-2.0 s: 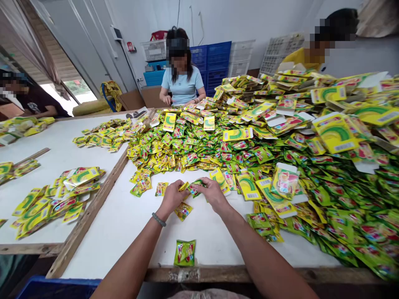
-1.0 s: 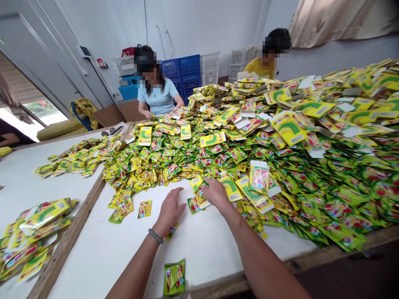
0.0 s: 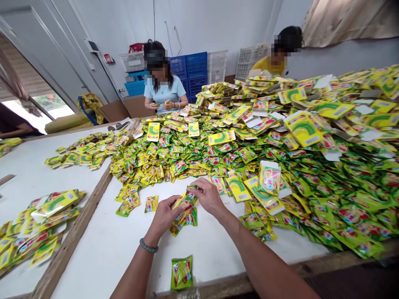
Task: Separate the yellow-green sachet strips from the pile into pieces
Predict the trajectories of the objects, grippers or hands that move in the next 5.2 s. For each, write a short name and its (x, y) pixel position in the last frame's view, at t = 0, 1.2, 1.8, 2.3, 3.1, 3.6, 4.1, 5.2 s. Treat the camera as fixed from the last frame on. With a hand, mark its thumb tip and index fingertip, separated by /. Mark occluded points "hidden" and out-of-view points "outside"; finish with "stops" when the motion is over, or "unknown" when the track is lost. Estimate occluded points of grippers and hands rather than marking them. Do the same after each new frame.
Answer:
yellow printed carton: (181, 213) (178, 216) (178, 215) (172, 219) (26, 249) (26, 249) (26, 249) hidden
yellow carton with white flap: (270, 178) (270, 178) (270, 178) (270, 178) (270, 178) (270, 178) (270, 178) (254, 173)
small yellow sachet: (152, 204) (152, 204) (152, 204) (152, 204) (153, 203) (178, 202) (177, 200) hidden
small green sachet: (191, 218) (191, 218) (191, 218) (191, 218) (189, 205) (184, 198) (182, 196) hidden
small yellow sachet: (176, 228) (176, 228) (176, 228) (176, 228) (176, 228) (176, 228) (176, 228) (169, 222)
left hand: (187, 206)/(187, 200) (181, 207)/(185, 200) (184, 208)/(186, 199) (182, 209)/(181, 203) (156, 201)/(151, 199) (185, 207)/(181, 200) (179, 201)/(171, 197) (187, 257)/(197, 231)
right hand: (190, 187)/(188, 187) (189, 198)/(190, 194) (187, 198)/(187, 193) (182, 205)/(178, 191) (189, 207)/(190, 204) (183, 196)/(185, 197) (183, 194)/(185, 196) (252, 177)/(252, 175)

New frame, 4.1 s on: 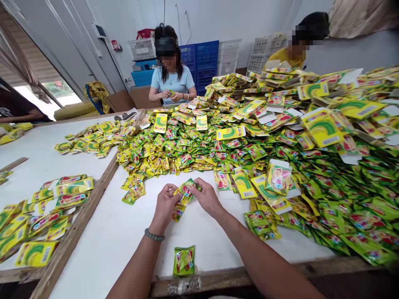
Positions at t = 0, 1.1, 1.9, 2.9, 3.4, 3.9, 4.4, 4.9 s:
yellow carton with white flap: (279, 177) (264, 171) (178, 195) (177, 182) (176, 199) (176, 201) (177, 201) (173, 204)
small green sachet: (189, 189) hidden hidden hidden (182, 181) (180, 184) (175, 189) hidden
left hand: (185, 194)/(177, 189) (190, 247)/(201, 224) (174, 199)/(179, 196) (172, 188)/(174, 185) (171, 195)/(175, 190) (168, 194)/(172, 191) (169, 195)/(172, 191) (166, 198)/(169, 194)
right hand: (189, 187)/(191, 189) (262, 175)/(261, 174) (186, 197)/(184, 194) (176, 191)/(176, 189) (182, 176)/(184, 177) (177, 183)/(185, 186) (178, 190)/(174, 185) (163, 196)/(164, 178)

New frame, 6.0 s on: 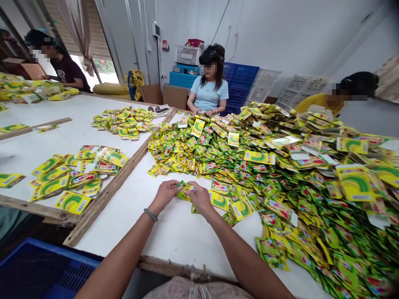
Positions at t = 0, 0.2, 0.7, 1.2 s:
small yellow sachet: (189, 192) (200, 191) (207, 196) (214, 194)
small green sachet: (181, 189) (185, 190) (200, 194) (206, 192)
left hand: (185, 187)/(183, 187) (188, 186)/(184, 185) (204, 191)/(199, 191) (210, 188)/(204, 188)
right hand: (188, 189)/(186, 183) (200, 187)/(200, 183) (205, 193)/(206, 187) (211, 194)/(210, 189)

